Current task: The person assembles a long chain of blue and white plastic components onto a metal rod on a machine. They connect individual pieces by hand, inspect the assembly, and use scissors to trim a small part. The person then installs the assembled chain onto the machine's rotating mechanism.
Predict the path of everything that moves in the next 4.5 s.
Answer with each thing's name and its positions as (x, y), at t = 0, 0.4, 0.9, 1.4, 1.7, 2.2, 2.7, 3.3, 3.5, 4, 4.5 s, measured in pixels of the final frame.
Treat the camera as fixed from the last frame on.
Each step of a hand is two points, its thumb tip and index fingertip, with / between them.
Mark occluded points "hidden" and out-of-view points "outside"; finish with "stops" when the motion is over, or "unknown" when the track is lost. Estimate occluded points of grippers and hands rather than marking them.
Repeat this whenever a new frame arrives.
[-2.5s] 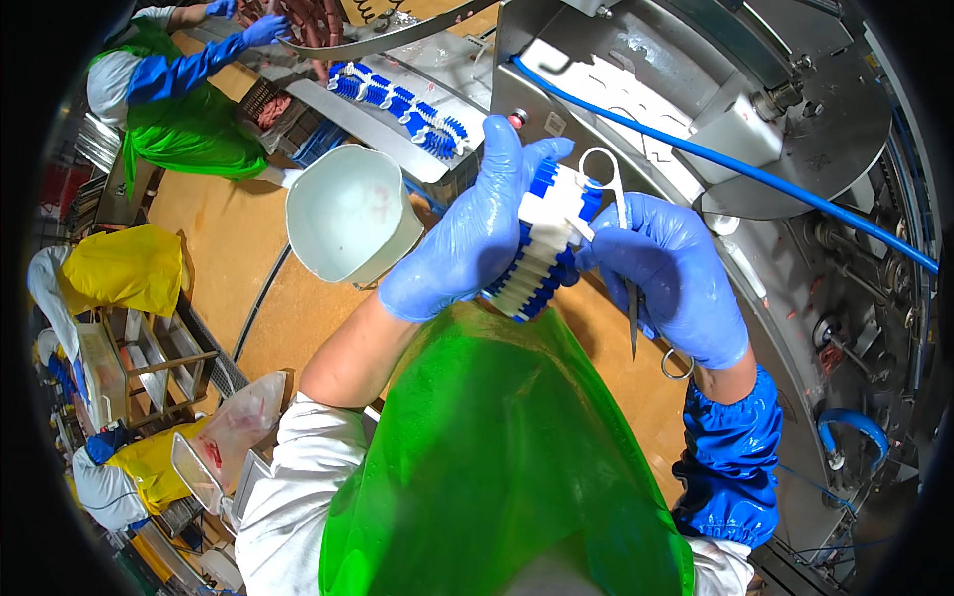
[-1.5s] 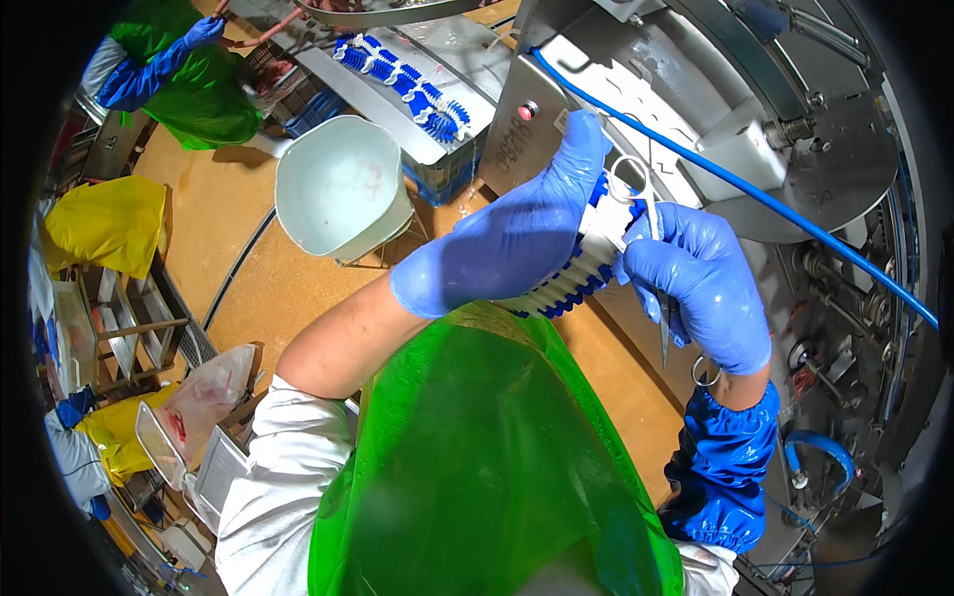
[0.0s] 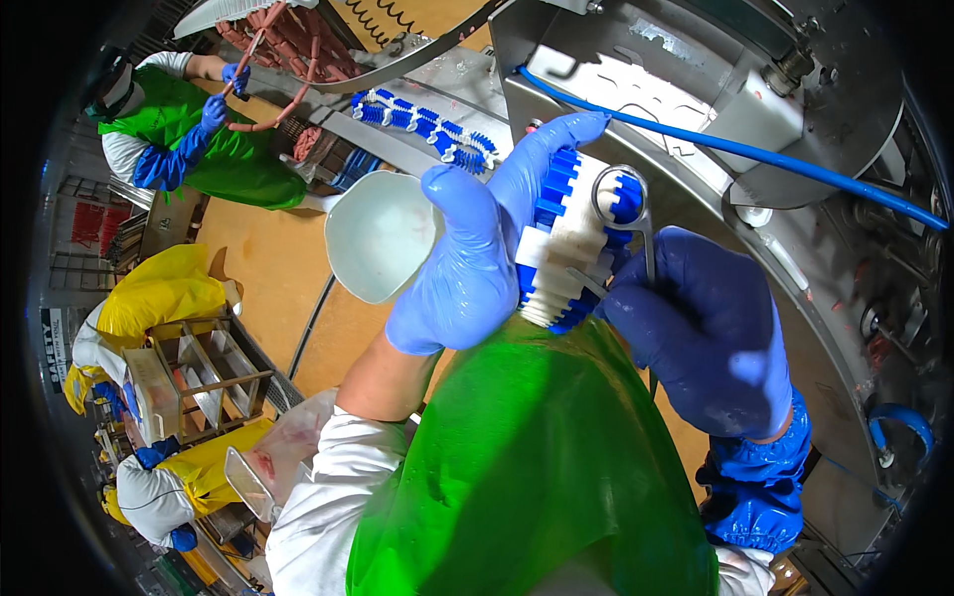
blue and white plastic chain: (569, 241) (548, 212) (577, 223) (644, 252) (656, 267) (606, 270) (513, 233) (521, 225) (530, 230) (543, 238) (546, 236)
metal scissors: (645, 253) (619, 234) (604, 243) (825, 302) (819, 302) hidden hidden hidden hidden hidden hidden
left hand: (394, 172)/(594, 135) (399, 210)/(559, 113) (572, 200)/(590, 127) (651, 215)/(664, 163) (615, 136)/(688, 187) (605, 126)/(675, 168) (515, 315)/(514, 147) (512, 273)/(507, 145) (513, 285)/(515, 146) (509, 274)/(521, 155) (525, 278)/(531, 148)
right hand: (625, 304)/(625, 316) (600, 273)/(610, 283) (601, 266)/(611, 272) (832, 300)/(838, 287) (823, 305)/(838, 288) (627, 288)/(630, 189) (513, 294)/(535, 185) (522, 279)/(507, 165) (527, 288)/(518, 168) (531, 291)/(537, 165) (543, 314)/(546, 175)

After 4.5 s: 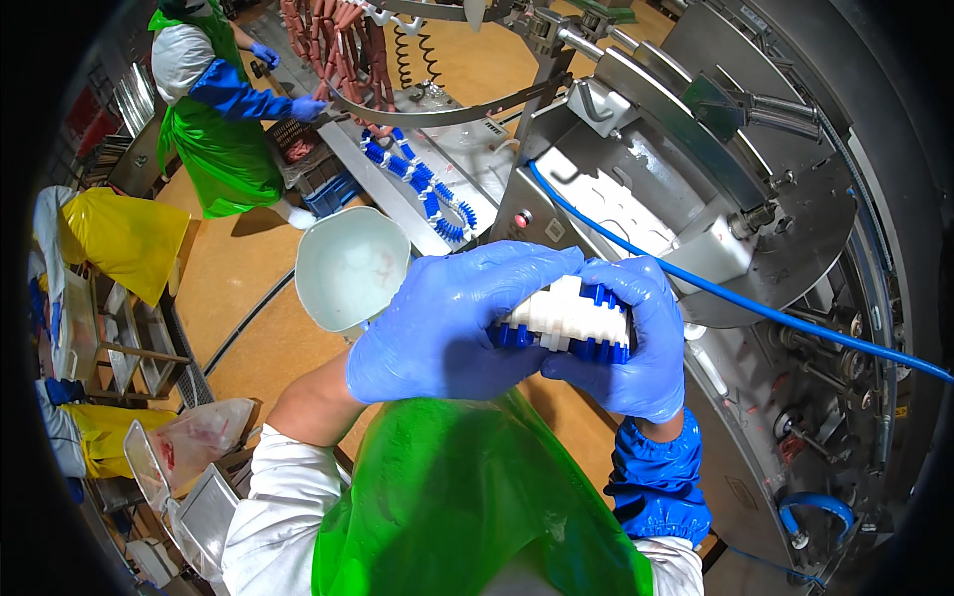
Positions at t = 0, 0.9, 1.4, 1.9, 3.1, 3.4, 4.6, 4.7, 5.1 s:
blue and white plastic chain: (566, 319) (503, 305) (524, 243) (588, 204) (675, 50) (711, 77) (660, 91) (665, 97) (659, 101)
left hand: (539, 344)/(585, 262) (457, 312)/(518, 302) (478, 253)/(498, 241) (495, 299)/(505, 310) outside outside (593, 10)/(588, 4) (602, 10)/(595, 5) (593, 15)/(597, 12)
right hand: (539, 373)/(581, 280) (555, 308)/(538, 288) (577, 168)/(546, 190) (742, 94)/(706, 95) (870, 110)/(872, 119) (851, 170)/(853, 172) (788, 178)/(792, 179) (788, 191)/(790, 188) (788, 191)/(791, 192)

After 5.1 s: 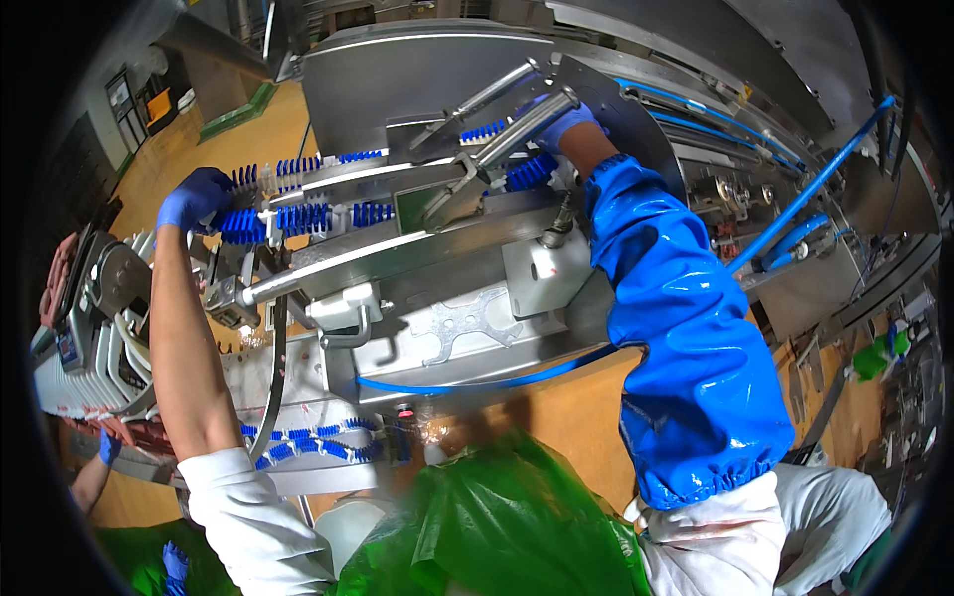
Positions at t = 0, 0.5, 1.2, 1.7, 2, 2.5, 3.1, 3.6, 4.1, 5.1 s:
blue and white plastic chain: (358, 206) (364, 189) (357, 211) (370, 194) (348, 208) (360, 199) (342, 212) (310, 222) (299, 226) (354, 199)
steel lever handle: (495, 89) (495, 89) (474, 83) (476, 84) (476, 84) (476, 84) (476, 84) (476, 84) (476, 84) (492, 117)
left hand: (229, 204)/(228, 192) (203, 210)/(205, 198) (209, 228)/(208, 214) (205, 221)/(205, 211) (202, 220)/(201, 215) (215, 219)/(212, 216) (188, 238)/(184, 238) (221, 221)/(219, 222) (214, 204)/(212, 214) (244, 191)/(237, 202)
right hand: (529, 126)/(530, 119) (526, 138)/(521, 131) (515, 88)/(500, 79) (533, 121)/(538, 121) (512, 145)/(526, 140) (549, 149)/(544, 144) (492, 34)/(480, 27) (262, 216)/(275, 200) (251, 200)/(251, 195) (532, 117)/(526, 106)

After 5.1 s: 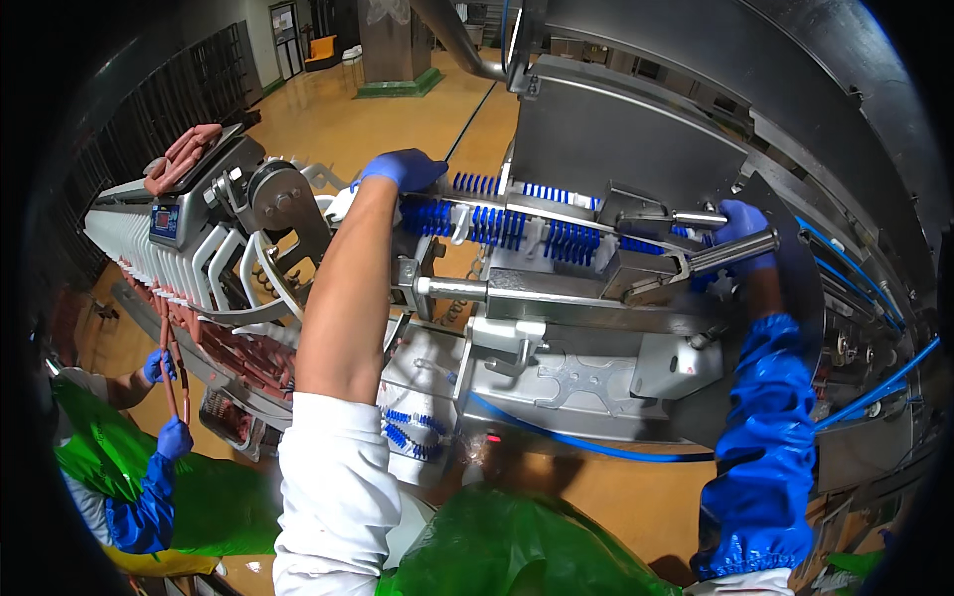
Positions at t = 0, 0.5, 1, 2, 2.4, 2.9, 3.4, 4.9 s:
blue and white plastic chain: (544, 228) (532, 228) (548, 232) (528, 240) (526, 243) (526, 228) (527, 241) (534, 240)
steel lever handle: (705, 219) (692, 215) (709, 216) (701, 196) (701, 196) (698, 223) (699, 192) (702, 194)
left hand: (442, 171)/(426, 176) (428, 164)/(404, 170) (426, 166)/(411, 169) (426, 158)/(408, 166) (425, 171)/(418, 167) (421, 145)/(405, 155) (420, 144)/(400, 164) (453, 147)/(414, 156)
right hand: (723, 223)/(721, 210) (696, 217)/(702, 209) (707, 203)/(700, 199) (713, 154)/(721, 177) (712, 155)/(722, 178) (713, 213)/(715, 217) (717, 154)/(721, 174) (714, 149)/(721, 166)

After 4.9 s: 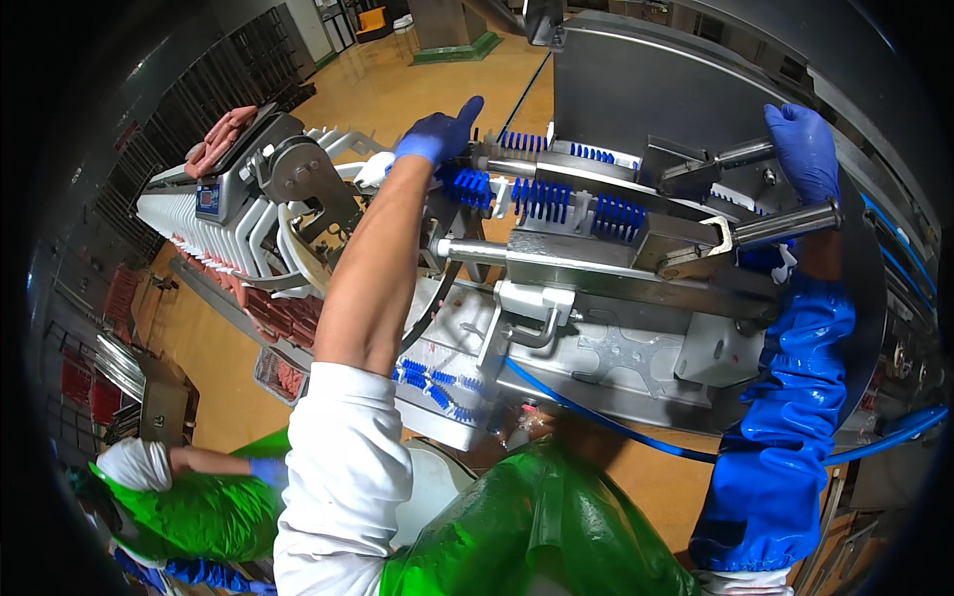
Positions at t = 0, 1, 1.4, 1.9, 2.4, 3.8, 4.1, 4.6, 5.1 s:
blue and white plastic chain: (578, 203) (579, 194) (575, 200) (613, 200) (578, 192) (577, 201) (578, 194) (576, 193) (691, 222)
steel lever handle: (750, 153) (760, 177) (756, 174) (747, 186) (754, 192) (752, 168) (754, 198) (746, 197) (741, 189)
left hand: (484, 109)/(449, 120) (486, 124)/(462, 134) (463, 114)/(455, 120) (451, 128)/(448, 129) (448, 139)/(444, 104) (456, 100)/(442, 130) (454, 96)/(441, 130) (472, 123)/(463, 124) (510, 117)/(505, 101)
right hand: (768, 106)/(778, 127) (784, 142)/(785, 162) (779, 144)/(779, 163) (768, 176)/(761, 169) (772, 193)/(765, 171) (773, 128)/(781, 150) (769, 180)/(773, 193) (764, 174)/(770, 190) (741, 202)/(750, 194)

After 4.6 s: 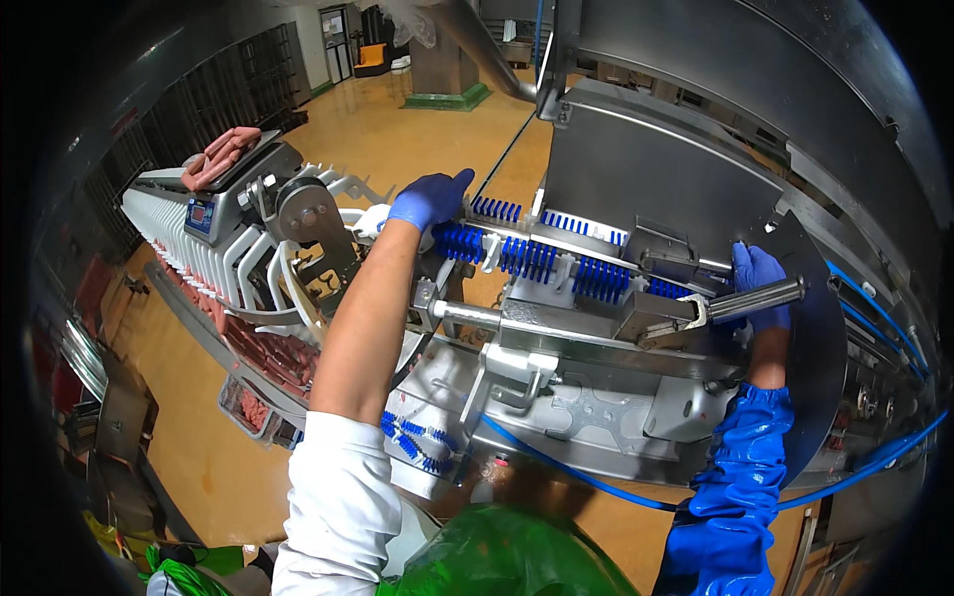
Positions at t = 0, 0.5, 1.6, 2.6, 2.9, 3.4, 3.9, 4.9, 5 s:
blue and white plastic chain: (566, 262) (670, 294) (670, 294) (670, 294) (670, 294) (670, 294) (670, 294) (547, 257) (543, 257)
steel lever handle: (720, 267) (716, 260) (699, 261) (727, 288) (699, 255) (714, 264) (722, 210) (732, 233) (733, 233)
left hand: (472, 182)/(461, 181) (510, 182)/(506, 165) (708, 283)/(705, 270) (756, 320)/(753, 301) (730, 285)/(718, 266) (738, 305)/(718, 283) (779, 237)/(747, 232) (463, 175)/(447, 186) (457, 177)/(446, 185)
right hand: (739, 245)/(743, 259) (715, 271)/(724, 263) (713, 284)/(731, 274) (760, 323)/(772, 304) (710, 421)/(732, 391) (685, 476)/(696, 464) (677, 486)/(700, 472) (723, 239)/(734, 223) (724, 243)/(734, 229)

